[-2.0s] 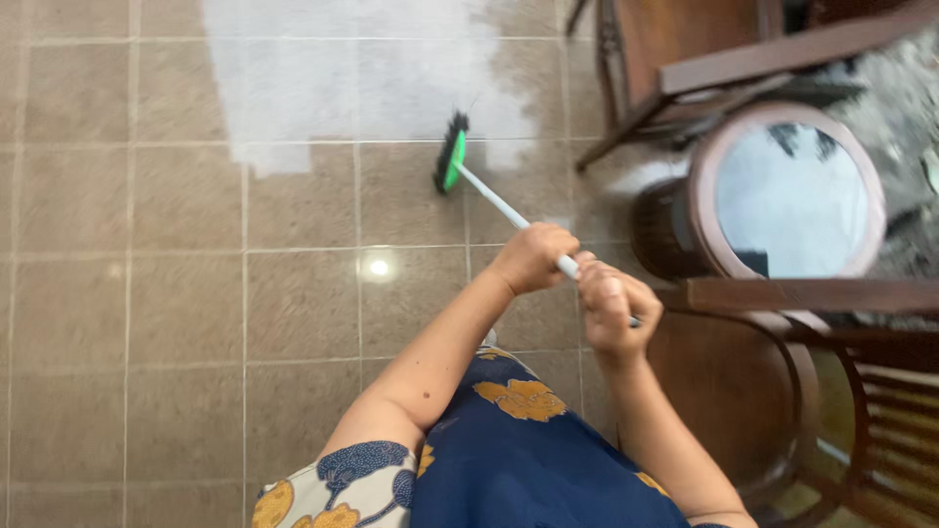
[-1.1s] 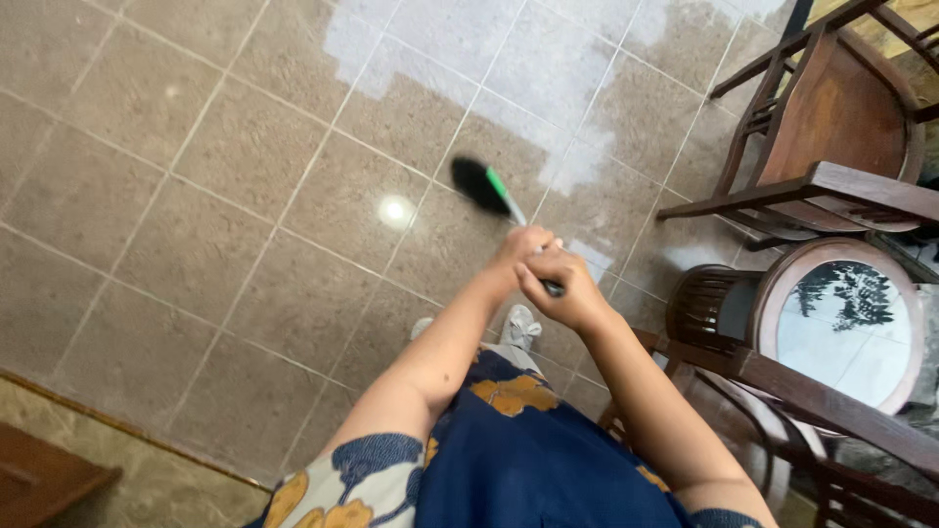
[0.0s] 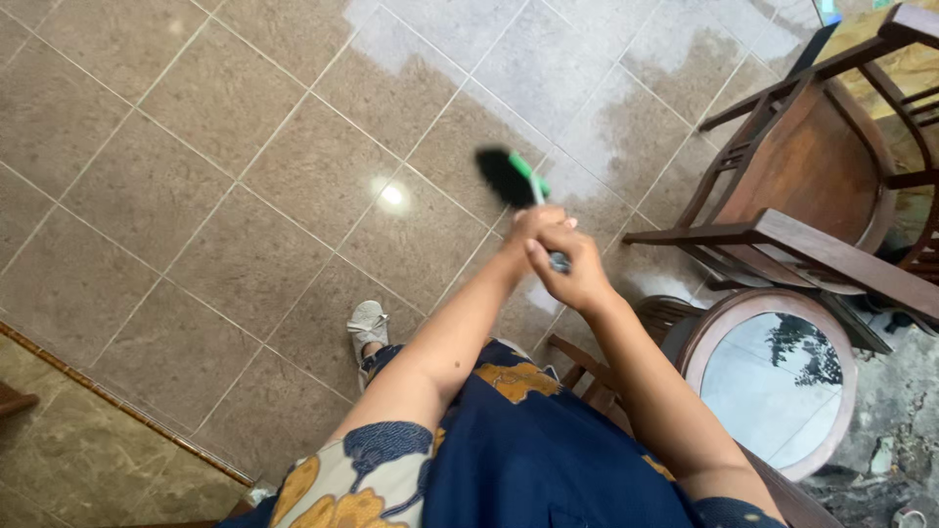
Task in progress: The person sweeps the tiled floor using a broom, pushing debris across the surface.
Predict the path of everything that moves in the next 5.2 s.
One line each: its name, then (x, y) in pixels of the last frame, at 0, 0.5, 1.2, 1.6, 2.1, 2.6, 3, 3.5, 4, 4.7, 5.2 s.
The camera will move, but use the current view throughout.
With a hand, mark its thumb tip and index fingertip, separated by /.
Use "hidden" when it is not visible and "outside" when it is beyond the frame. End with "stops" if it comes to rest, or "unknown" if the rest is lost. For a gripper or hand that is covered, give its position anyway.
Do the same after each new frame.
green broom with black bristles and gray handle: (537, 197) (430, 189) (457, 141) (293, 71) (247, 128) (333, 53) (331, 142) (537, 139) (497, 205) (550, 135) (442, 221)
left hand: (570, 220)/(558, 235) (516, 201)/(496, 218) (512, 184)/(491, 194) (420, 104)/(397, 122) (347, 126)/(311, 106) (413, 114)/(408, 99) (417, 138)/(412, 132) (583, 154)/(580, 160) (556, 185)/(553, 189) (563, 161)/(564, 157) (507, 201)/(485, 213)
right hand: (533, 243)/(545, 260) (538, 246)/(534, 268) (469, 202)/(474, 212) (389, 113)/(397, 145) (308, 110)/(315, 138) (336, 92)/(349, 112) (437, 119)/(445, 149) (608, 164)/(608, 181) (622, 160)/(632, 189) (586, 219)/(605, 225) (544, 222)/(556, 235)

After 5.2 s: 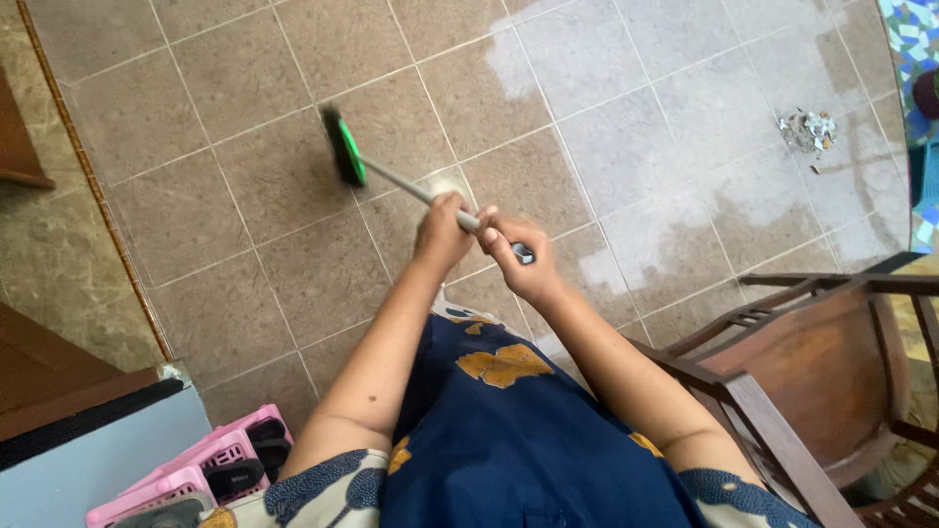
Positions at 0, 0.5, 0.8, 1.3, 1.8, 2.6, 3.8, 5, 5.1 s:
green broom with black bristles and gray handle: (415, 192) (509, 149) (416, 74) (297, 107) (411, 44) (395, 15) outside outside outside
left hand: (490, 215)/(466, 215) (540, 198)/(528, 204) (470, 132)/(462, 136) (373, 127)/(375, 133) (457, 102)/(446, 112) (465, 58)/(457, 59) outside outside outside
right hand: (489, 233)/(497, 253) (498, 198)/(506, 214) (421, 146)/(436, 165) (334, 112)/(337, 122) (382, 75)/(391, 94) (428, 7)/(432, 20) outside outside outside

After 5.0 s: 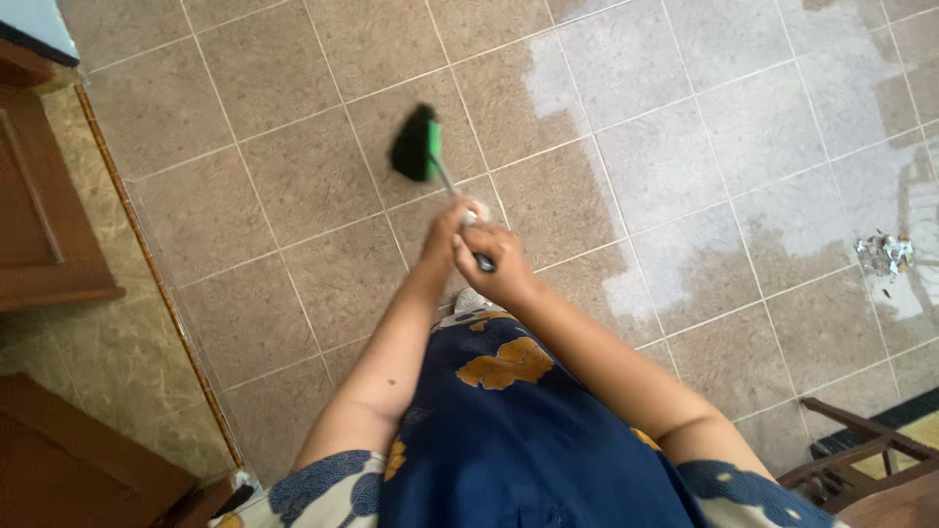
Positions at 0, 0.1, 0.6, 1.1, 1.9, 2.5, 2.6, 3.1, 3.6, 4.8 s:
green broom with black bristles and gray handle: (448, 183) (484, 192) (526, 153) (434, 121) (569, 2) (480, 41) (506, 32) outside outside outside
left hand: (467, 205)/(473, 210) (497, 214)/(500, 218) (526, 193)/(526, 183) (454, 155)/(456, 157) (569, 67)/(570, 55) (516, 88)/(524, 92) (532, 80)/(538, 85) outside (440, 42)/(438, 44) outside
right hand: (455, 243)/(468, 255) (474, 247)/(486, 258) (455, 240)/(474, 247) (457, 176)/(468, 190) (544, 64)/(565, 86) (482, 31)/(487, 49) (480, 11)/(486, 25) outside (374, 2)/(389, 21) outside

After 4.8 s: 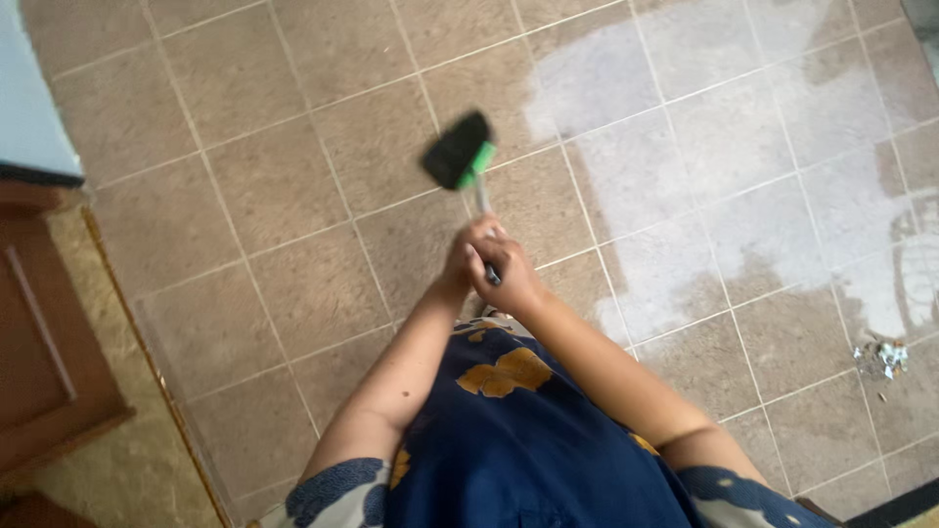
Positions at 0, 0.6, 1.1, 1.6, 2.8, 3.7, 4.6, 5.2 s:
green broom with black bristles and gray handle: (481, 198) (605, 137) (548, 128) (690, 133) (667, 44) (649, 157) (547, 56) outside
left hand: (497, 231)/(497, 234) (593, 183)/(597, 174) (568, 166)/(561, 163) (652, 166)/(663, 155) (635, 101)/(638, 99) (637, 201)/(632, 204) (570, 107)/(567, 104) (638, 47)/(626, 49)
right hand: (472, 256)/(471, 258) (552, 200)/(555, 211) (559, 182)/(556, 192) (618, 140)/(619, 151) (596, 31)/(594, 43) (639, 145)/(635, 164) (567, 108)/(573, 126) outside/(596, 12)

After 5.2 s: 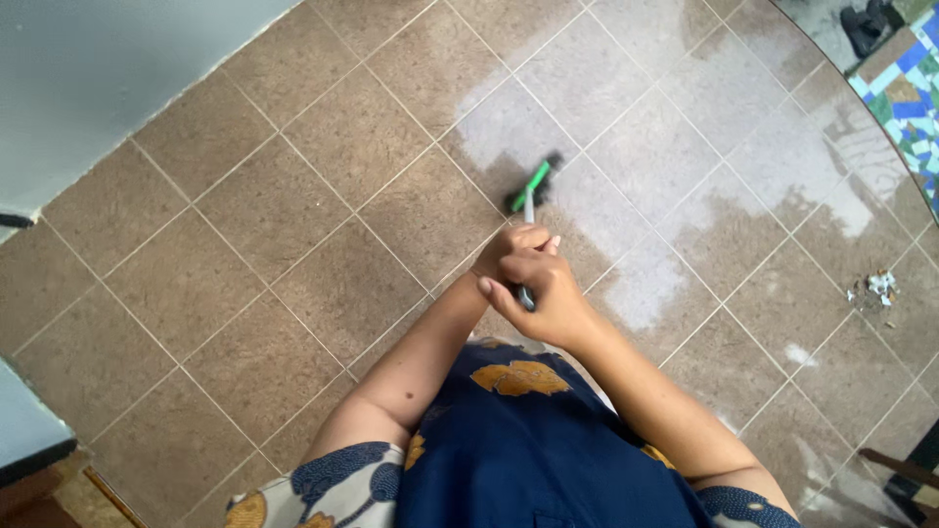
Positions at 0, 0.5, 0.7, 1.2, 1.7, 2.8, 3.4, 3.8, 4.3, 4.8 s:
green broom with black bristles and gray handle: (528, 216) (380, 206) (424, 202) (495, 148) (412, 171) (478, 201) (464, 186) (400, 199) (554, 105) (453, 85)
left hand: (555, 246)/(545, 249) (436, 226)/(425, 229) (468, 225)/(464, 223) (511, 183)/(516, 185) (443, 204)/(447, 169) (445, 250)/(449, 228) (456, 251)/(453, 234) (449, 232)/(450, 229) (506, 172)/(498, 160) (490, 118)/(483, 127)
right hand: (490, 282)/(513, 292) (404, 273)/(417, 280) (440, 257)/(454, 272) (533, 175)/(509, 192) (459, 199)/(459, 183) (533, 248)/(531, 237) (500, 254)/(507, 229) (449, 240)/(442, 224) (574, 156)/(580, 143) (511, 136)/(505, 123)

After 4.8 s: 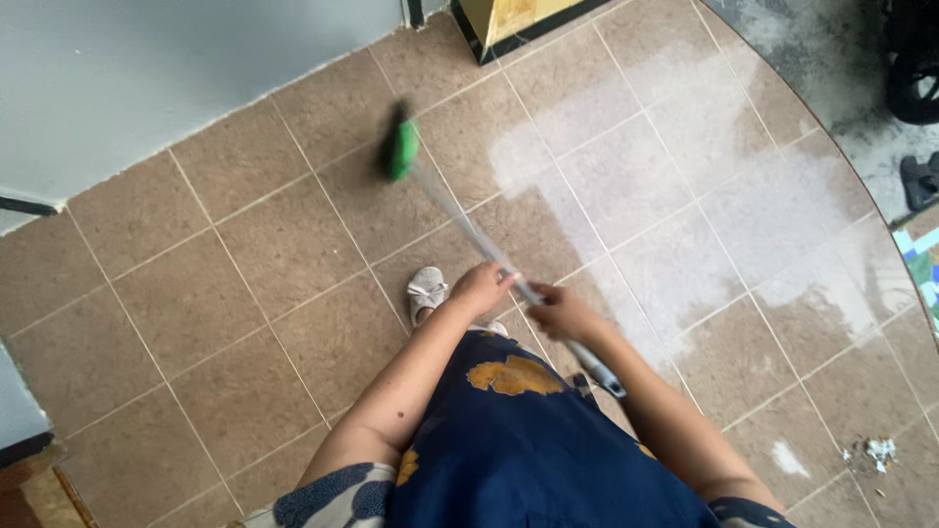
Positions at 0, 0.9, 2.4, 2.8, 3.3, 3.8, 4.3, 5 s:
green broom with black bristles and gray handle: (484, 242) (575, 198) (660, 344) (533, 310) (491, 346) (521, 373) (416, 411) (587, 470)
left hand: (514, 278)/(507, 276) (468, 229)/(469, 218) (516, 362)/(512, 348) (524, 365)/(517, 336) (500, 417)/(496, 394) (473, 438)/(475, 405) (447, 458)/(440, 435) outside/(524, 487)
right hand: (530, 313)/(528, 287) (572, 243)/(580, 237) (626, 392)/(634, 383) (528, 391)/(537, 369) (504, 432)/(511, 408) (498, 445)/(520, 417) (444, 495)/(449, 464) outside/(597, 512)

